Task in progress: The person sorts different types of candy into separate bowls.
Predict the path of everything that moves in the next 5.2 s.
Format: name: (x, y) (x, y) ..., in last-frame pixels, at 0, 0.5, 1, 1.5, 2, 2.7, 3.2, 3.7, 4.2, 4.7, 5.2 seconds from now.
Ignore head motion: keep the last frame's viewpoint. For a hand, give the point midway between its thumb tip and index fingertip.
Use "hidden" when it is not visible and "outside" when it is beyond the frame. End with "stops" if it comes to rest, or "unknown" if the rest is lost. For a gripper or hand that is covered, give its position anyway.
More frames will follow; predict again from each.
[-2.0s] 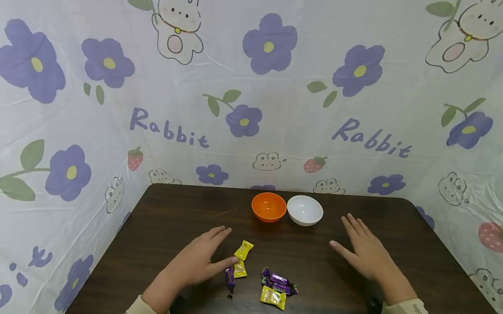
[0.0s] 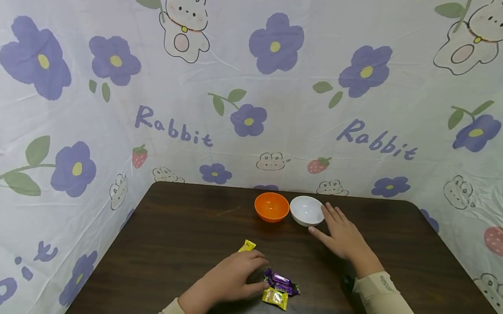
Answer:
purple wrapped candy: (281, 279) (281, 279) (281, 279) (281, 279) (281, 279) (287, 281) (287, 282) (287, 283) (286, 276) (283, 266) (281, 260)
left hand: (272, 265) (275, 270) (278, 272) (281, 271) (282, 269) (284, 271) (283, 269) (284, 271) (282, 264) (280, 254) (279, 249)

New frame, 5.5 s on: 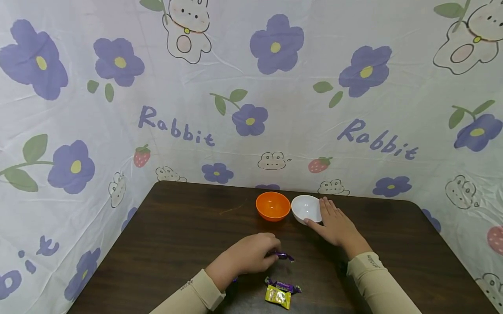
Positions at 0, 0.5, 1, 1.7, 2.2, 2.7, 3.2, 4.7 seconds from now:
purple wrapped candy: (282, 256) (280, 251) (279, 243) (283, 225) (283, 217) (292, 210) (295, 205) (307, 212)
left hand: (280, 247) (278, 243) (278, 235) (283, 221) (284, 213) (291, 207) (298, 201) (282, 229)

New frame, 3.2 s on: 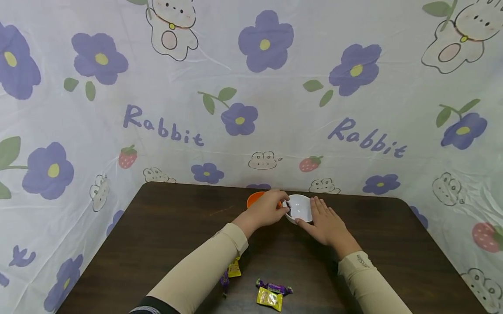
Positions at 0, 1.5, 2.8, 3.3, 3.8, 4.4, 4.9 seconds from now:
purple wrapped candy: (287, 205) (299, 212) stops
left hand: (290, 201) (274, 229) (271, 268) (271, 271) (269, 272) (271, 273) (274, 276)

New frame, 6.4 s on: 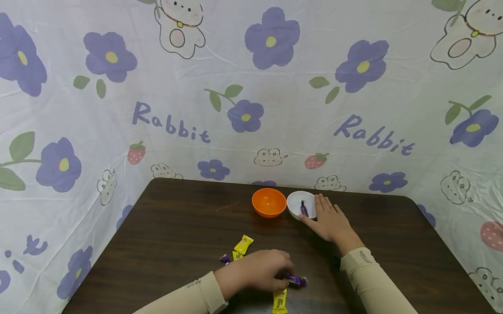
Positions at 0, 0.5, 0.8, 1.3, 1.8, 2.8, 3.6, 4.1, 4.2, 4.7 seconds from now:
purple wrapped candy: (294, 280) (291, 264) (288, 259) (283, 248) (278, 243) (276, 236) (282, 223) (280, 213) (281, 212) (289, 206)
left hand: (290, 270) (289, 256) (286, 251) (281, 241) (278, 237) (275, 231) (280, 220) (280, 211) (281, 209) (287, 203)

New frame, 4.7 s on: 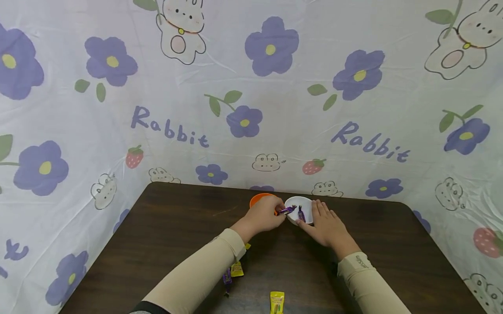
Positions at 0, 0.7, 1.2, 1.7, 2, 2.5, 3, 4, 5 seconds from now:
left hand: (285, 208) (291, 207) (291, 204) (287, 210) (284, 213) (272, 223) (257, 231) (240, 243) (234, 256)

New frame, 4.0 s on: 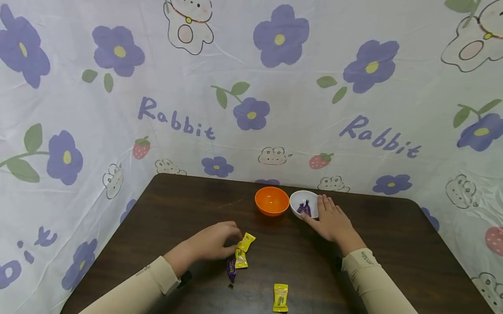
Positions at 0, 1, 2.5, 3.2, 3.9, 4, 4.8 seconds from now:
purple wrapped candy: (231, 270) (231, 270) (239, 277) (244, 278) (250, 278) (251, 277) (260, 271)
left hand: (245, 236) (239, 249) (239, 264) (245, 268) (250, 268) (251, 267) (259, 262)

